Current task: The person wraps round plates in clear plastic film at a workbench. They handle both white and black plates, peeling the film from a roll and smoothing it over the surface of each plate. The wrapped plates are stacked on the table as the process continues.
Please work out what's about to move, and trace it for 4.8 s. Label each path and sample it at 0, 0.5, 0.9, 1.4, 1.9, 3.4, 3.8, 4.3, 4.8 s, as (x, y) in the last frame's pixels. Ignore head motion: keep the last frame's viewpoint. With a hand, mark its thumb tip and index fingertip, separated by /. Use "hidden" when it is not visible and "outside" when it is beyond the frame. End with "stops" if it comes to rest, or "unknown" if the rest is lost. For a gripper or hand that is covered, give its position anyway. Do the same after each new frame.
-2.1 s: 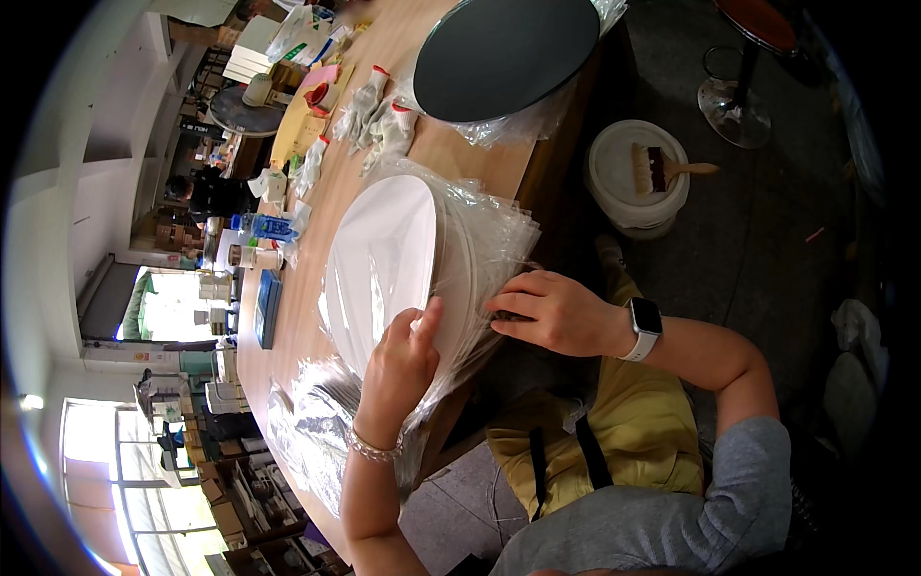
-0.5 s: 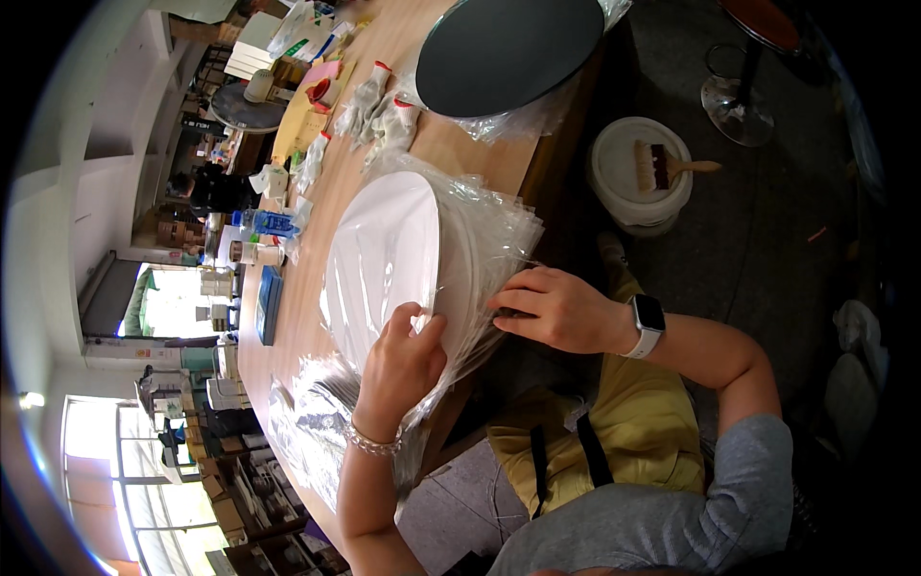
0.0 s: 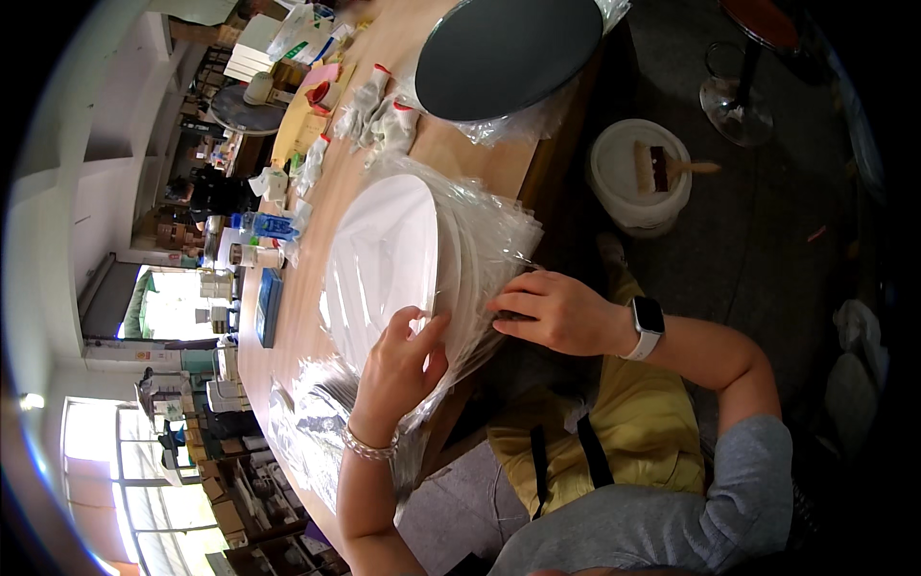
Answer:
white round plate: (381, 269) (370, 280) (384, 291) (504, 407) (389, 479) (421, 514) (428, 523) (430, 524) (433, 517)
black round plate in clear plastic bag: (322, 429) (322, 429) (322, 429) (322, 429) (322, 429) (338, 450) (350, 440) stops
left hand: (438, 349)/(443, 316) (425, 327)/(399, 307) (486, 369)/(474, 349) (510, 412)/(498, 385) (399, 499)/(369, 491) (367, 502)/(341, 484) (400, 520)/(384, 522) (438, 477)/(432, 473) (446, 478)/(439, 470)
right hand: (519, 330)/(506, 322) (451, 297)/(440, 296) (452, 284)/(441, 266) (673, 447)/(630, 368) (472, 481)/(432, 441) (477, 509)/(458, 478) (488, 533)/(473, 496) (490, 545)/(476, 508) (495, 542)/(480, 505)

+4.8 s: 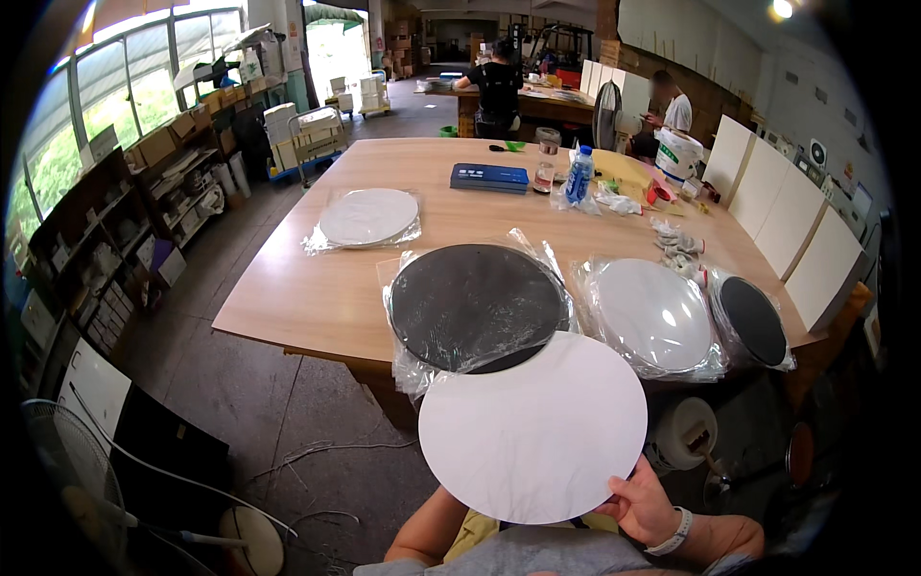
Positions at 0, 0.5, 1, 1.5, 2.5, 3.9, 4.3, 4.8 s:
white round plate: (532, 429) (506, 387) hidden hidden hidden hidden hidden hidden
black round plate in clear plastic bag: (476, 307) (471, 309) (477, 317) (473, 317) (479, 322) (478, 339) (476, 360) (727, 316)
left hand: (505, 417)/(502, 407) (497, 417)/(496, 406) (503, 414)/(510, 422) (453, 463)/(440, 443) (402, 415)/(402, 430) (403, 440)/(406, 443) (438, 435)/(439, 431) (628, 430)/(625, 427)
right hand: (612, 479)/(613, 449) (559, 417)/(561, 397) (521, 374)/(508, 374) (595, 341)/(577, 322) (571, 337)/(575, 346) (579, 350)/(576, 356) (543, 397)/(522, 403) (759, 395)/(764, 390)

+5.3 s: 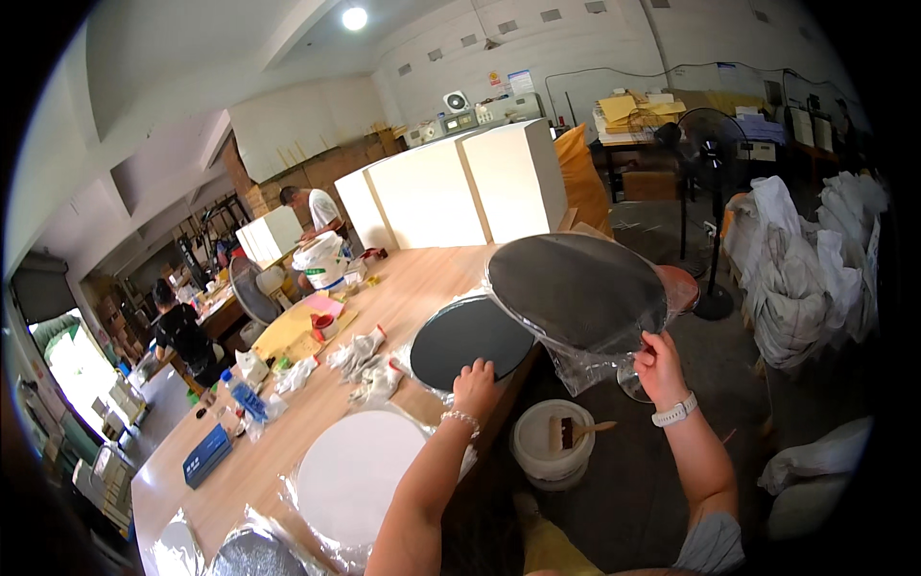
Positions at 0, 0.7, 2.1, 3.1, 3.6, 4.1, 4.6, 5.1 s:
black round plate in clear plastic bag: (576, 292) (485, 314) (475, 338) stops
matte black round plate: (472, 343) (339, 316) (512, 491) (467, 532) (435, 530) (362, 484) (356, 479) (362, 476)
left hand: (494, 385)/(489, 371) (293, 326)/(292, 336) (395, 544)/(380, 524) (378, 563)/(356, 566) (415, 556)/(409, 545) (417, 549)/(433, 547) outside/(429, 572) outside/(371, 575)
right hand: (645, 334)/(652, 337) (526, 340)/(530, 337) (589, 480)/(575, 456) (545, 535)/(539, 506) (510, 536)/(502, 526) (425, 519)/(416, 525) (445, 525)/(438, 527) (484, 454)/(479, 450)

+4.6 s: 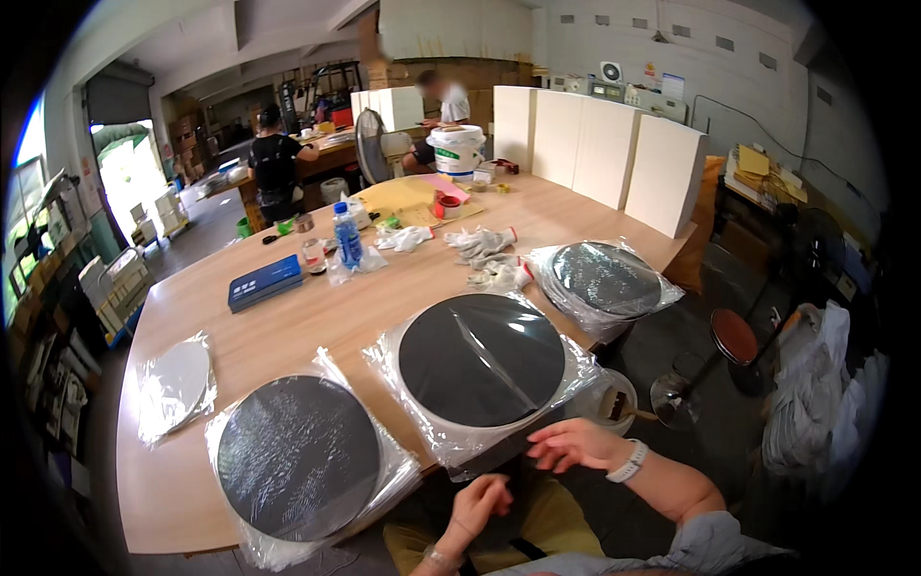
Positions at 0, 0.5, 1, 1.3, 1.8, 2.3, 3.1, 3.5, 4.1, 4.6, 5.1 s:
matte black round plate: (481, 359) (489, 358) (486, 361) (488, 363) (511, 366) (552, 391) (520, 287) (481, 295) (543, 254) (620, 236) (608, 278)
white round plate in clear plastic bag: (479, 364) (489, 362) (485, 364) (487, 366) (510, 370) (549, 395) (517, 290) (481, 299) (543, 257) (620, 238) (608, 280)
left hand: (502, 485)/(501, 481) (453, 478)/(455, 468) (431, 443)/(421, 451) (428, 448)/(414, 441) (487, 459)/(499, 434) (548, 500)/(553, 481) (451, 325)/(441, 303) (425, 322)/(410, 296) (476, 279)/(467, 257) (570, 235)/(548, 234) (477, 431)/(473, 408)
right hand: (554, 434)/(539, 435) (600, 382)/(598, 375) (579, 365)/(581, 370) (577, 373)/(579, 374) (565, 431)/(560, 395) (599, 434)/(590, 425) (626, 330)/(632, 295) (564, 289)/(558, 257) (673, 339)/(638, 316) (651, 298)/(651, 295) (642, 305)/(640, 315)

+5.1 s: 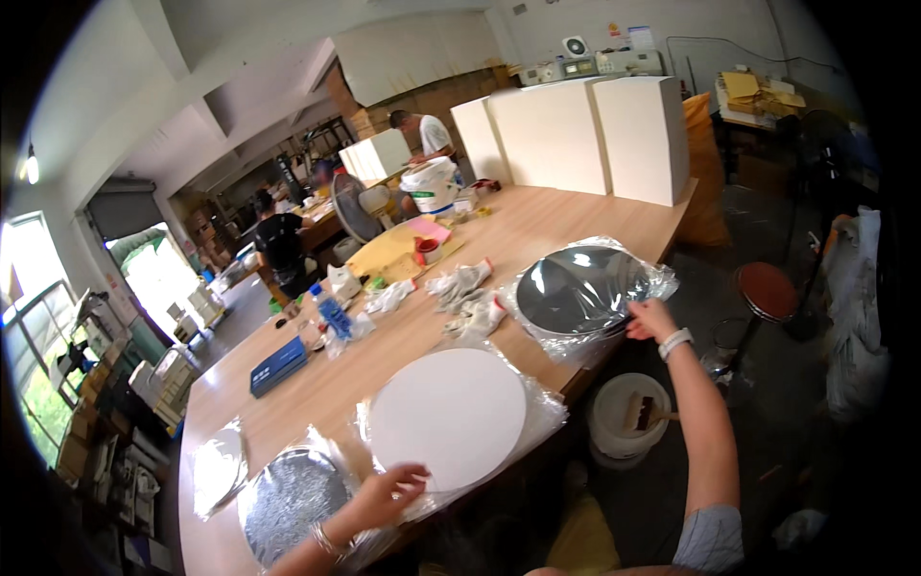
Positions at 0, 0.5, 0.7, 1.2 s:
left hand: (422, 493)/(422, 471) (445, 482)/(436, 478) (450, 486)/(436, 483) (446, 488)/(434, 488)
right hand: (627, 307)/(629, 318) (533, 409)/(532, 402) (510, 432)/(505, 421) (461, 479)/(456, 469)

